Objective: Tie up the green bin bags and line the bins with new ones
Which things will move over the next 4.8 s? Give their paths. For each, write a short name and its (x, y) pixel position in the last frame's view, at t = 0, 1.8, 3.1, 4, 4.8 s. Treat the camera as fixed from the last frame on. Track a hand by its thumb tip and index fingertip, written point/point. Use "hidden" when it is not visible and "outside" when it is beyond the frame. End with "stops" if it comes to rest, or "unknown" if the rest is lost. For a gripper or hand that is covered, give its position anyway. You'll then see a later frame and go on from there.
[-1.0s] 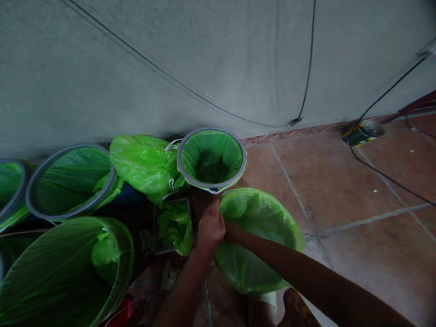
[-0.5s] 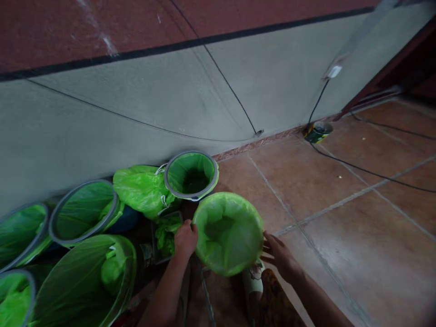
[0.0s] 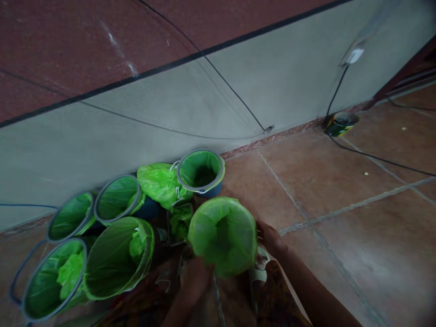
white bin with green liner: (223, 236) (224, 238) (232, 238) (229, 243) (232, 236)

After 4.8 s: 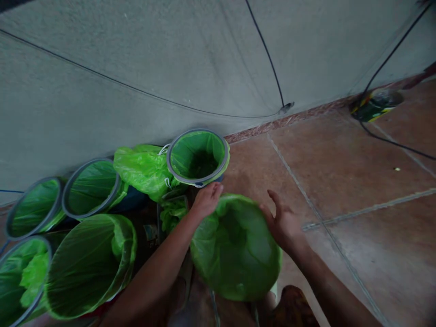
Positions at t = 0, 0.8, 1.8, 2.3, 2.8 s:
left hand: (221, 188)/(221, 187) (221, 206)/(221, 194) (228, 196)/(225, 199) (215, 199)/(207, 185) (223, 192)/(222, 202)
right hand: (259, 205)/(266, 194) (239, 202)/(237, 201) (232, 199)/(232, 199) (258, 213)/(257, 208) (234, 193)/(234, 201)

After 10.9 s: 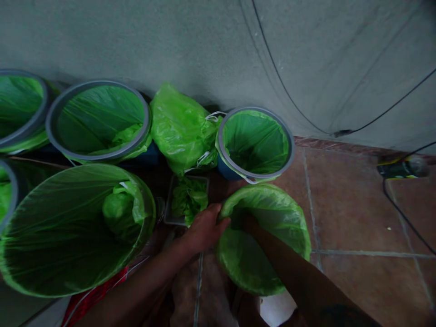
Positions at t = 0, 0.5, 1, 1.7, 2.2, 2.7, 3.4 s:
white bin with green liner: (264, 239) (262, 240) (262, 241) (317, 248) (338, 179) (321, 159) (331, 158)
blue bucket with grey rim and green liner: (255, 144) (255, 144) (255, 144) (255, 144) (255, 144) (255, 144) (245, 146)
left hand: (228, 220)/(228, 215) (228, 221)/(226, 215) (224, 218)/(222, 213) (274, 227)/(270, 228) (322, 169)/(319, 157) (291, 205)/(287, 202) (241, 173)/(240, 175)

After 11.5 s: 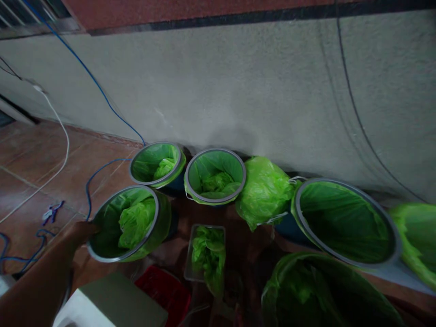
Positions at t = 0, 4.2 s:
grey-rimmed bucket with crumpled green bags: (127, 223) (111, 261)
left hand: (109, 227)/(98, 229) (286, 256)/(289, 248)

